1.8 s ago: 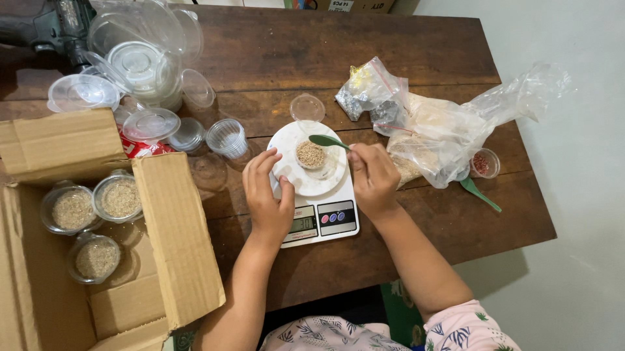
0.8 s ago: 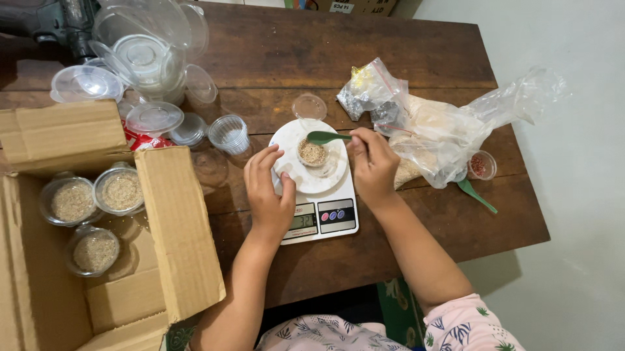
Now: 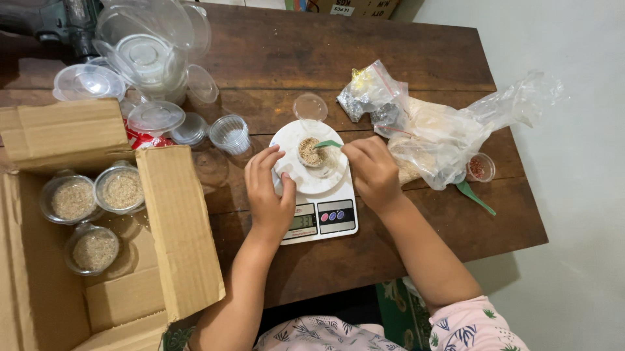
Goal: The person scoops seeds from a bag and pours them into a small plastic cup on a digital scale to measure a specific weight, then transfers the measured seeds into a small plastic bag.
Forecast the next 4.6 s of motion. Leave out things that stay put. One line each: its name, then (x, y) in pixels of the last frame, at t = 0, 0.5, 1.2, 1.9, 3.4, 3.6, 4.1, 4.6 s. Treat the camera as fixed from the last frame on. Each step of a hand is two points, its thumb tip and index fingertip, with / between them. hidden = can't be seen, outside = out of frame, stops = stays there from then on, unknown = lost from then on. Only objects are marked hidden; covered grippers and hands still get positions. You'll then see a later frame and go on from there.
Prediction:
green plastic spoon: (329, 143) (327, 142) (503, 161) (467, 161) (456, 168) (459, 169) (485, 188) (444, 181)
left hand: (283, 174)/(283, 154) (284, 173)/(285, 154) (290, 175)/(294, 157) (429, 218)/(437, 200) (414, 219)/(422, 198) (415, 221)/(424, 199) (414, 240)/(429, 226) (313, 203)/(326, 189)
right hand: (354, 149)/(339, 151) (352, 146)/(338, 150) (551, 171)/(549, 171) (488, 175)/(475, 171) (475, 170)/(470, 167) (481, 173)/(480, 170) (517, 193)/(514, 190) (477, 182)/(475, 178)

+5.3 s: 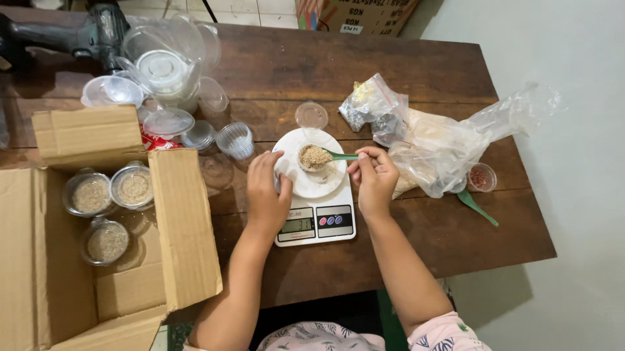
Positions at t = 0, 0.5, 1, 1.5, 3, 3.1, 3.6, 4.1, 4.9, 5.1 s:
green plastic spoon: (336, 156) (327, 156) (326, 156) (324, 153) (325, 154) (322, 156) (321, 152) (320, 154) (325, 152) (317, 150)
left hand: (280, 176)/(282, 154) (277, 174)/(280, 154) (277, 174)/(279, 155) (276, 174)/(278, 155) (290, 180)/(296, 159) stops
right hand: (361, 155)/(358, 152) (351, 157)/(345, 155) (350, 158)/(344, 156) (352, 158)/(346, 154) (352, 168)/(346, 167) (351, 166)/(343, 167) (349, 163)/(337, 165) (351, 167)/(339, 168) (360, 162)/(344, 167) (352, 163)/(335, 167)

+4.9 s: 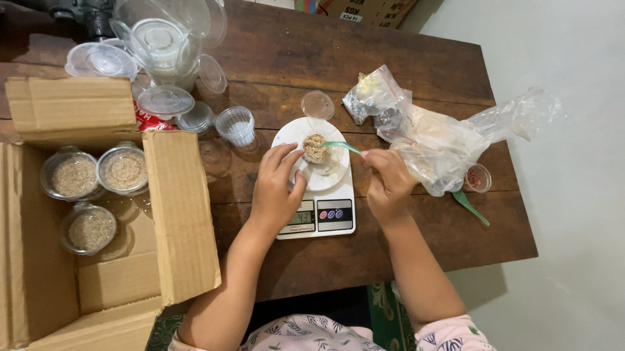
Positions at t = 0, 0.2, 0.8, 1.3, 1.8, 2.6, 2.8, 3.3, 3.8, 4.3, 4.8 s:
green plastic spoon: (339, 144) (329, 142) (334, 150) (340, 152) (374, 140) (465, 182) (454, 173) (443, 175) (446, 177) (448, 178) (461, 188)
left hand: (297, 172)/(303, 150) (297, 172)/(303, 151) (297, 170)/(304, 150) (298, 172)/(308, 154) (301, 172)/(311, 154) (381, 208)/(397, 193) (417, 223)/(424, 203) (417, 223)/(411, 189) (417, 227)/(412, 193) (413, 237)/(415, 204) (396, 228)/(405, 203)
right hand: (374, 158)/(357, 161) (365, 157)/(348, 161) (369, 165)/(354, 169) (369, 166)/(353, 164) (411, 151)/(407, 148) (493, 195)/(493, 190) (475, 182)/(471, 177) (459, 180)/(456, 176) (461, 182)/(461, 178) (465, 183)/(464, 180) (486, 198)/(486, 196)

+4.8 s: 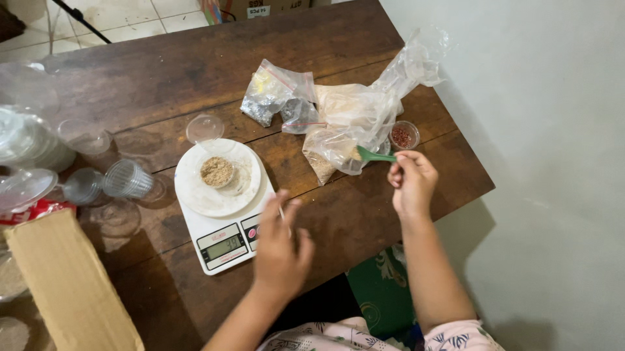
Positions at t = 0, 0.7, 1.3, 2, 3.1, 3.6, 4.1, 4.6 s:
green plastic spoon: (373, 156) (363, 163) (253, 157) (220, 168) (210, 174) (212, 160) (221, 165) (227, 160)
left hand: (302, 228)/(298, 201) (184, 206)/(163, 186) (179, 203)/(169, 179) (182, 204)/(180, 181) (182, 204)/(180, 183) (182, 205)/(180, 184) (183, 205)/(181, 184) (187, 205)/(184, 184)
right hand: (400, 158)/(398, 156) (397, 161)/(394, 156) (280, 146)/(278, 143) (244, 165)/(238, 166) (239, 161)/(233, 161) (243, 153)/(235, 153) (250, 168)/(242, 167) (268, 169)/(261, 168)

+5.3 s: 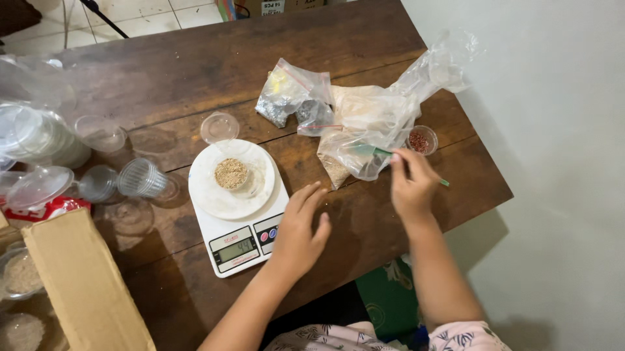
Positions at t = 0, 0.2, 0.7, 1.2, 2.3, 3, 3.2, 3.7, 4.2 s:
green plastic spoon: (374, 151) (360, 151) (357, 152) (378, 153) (315, 172) (237, 174) (234, 174) (235, 162) (237, 163)
left hand: (321, 214)/(325, 188) (332, 191)/(313, 160) (338, 182)/(325, 152) (337, 197)/(323, 159) (190, 210)/(190, 191) (176, 208)/(177, 188) stops
right hand: (395, 153)/(392, 152) (375, 152)/(373, 150) (370, 152)/(365, 153) (401, 154)/(397, 151) (345, 167)/(345, 162) (254, 169)/(248, 169) (251, 171)/(247, 171) (260, 171)/(252, 173) (265, 156)/(257, 155)

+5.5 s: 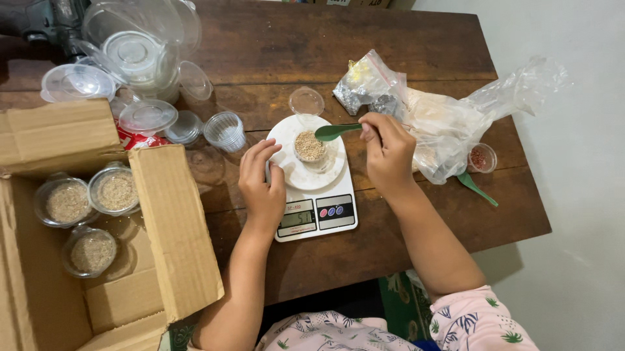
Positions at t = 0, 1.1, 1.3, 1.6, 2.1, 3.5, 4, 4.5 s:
green plastic spoon: (337, 130) (459, 164) (446, 160) (449, 161) (439, 159) stops
left hand: (270, 165)/(280, 147) (424, 194)/(424, 162) (427, 192)/(426, 157) (403, 195)/(417, 172) (309, 164)/(304, 136) (310, 163)/(307, 142) (305, 163)/(304, 146) (297, 165)/(307, 143)
right hand: (365, 122)/(358, 125) (493, 172)/(493, 167) (473, 165)/(474, 158) (481, 175)/(485, 163) (358, 122)/(358, 111) (321, 155)/(323, 148) (311, 166)/(317, 146) (312, 164)/(319, 149)

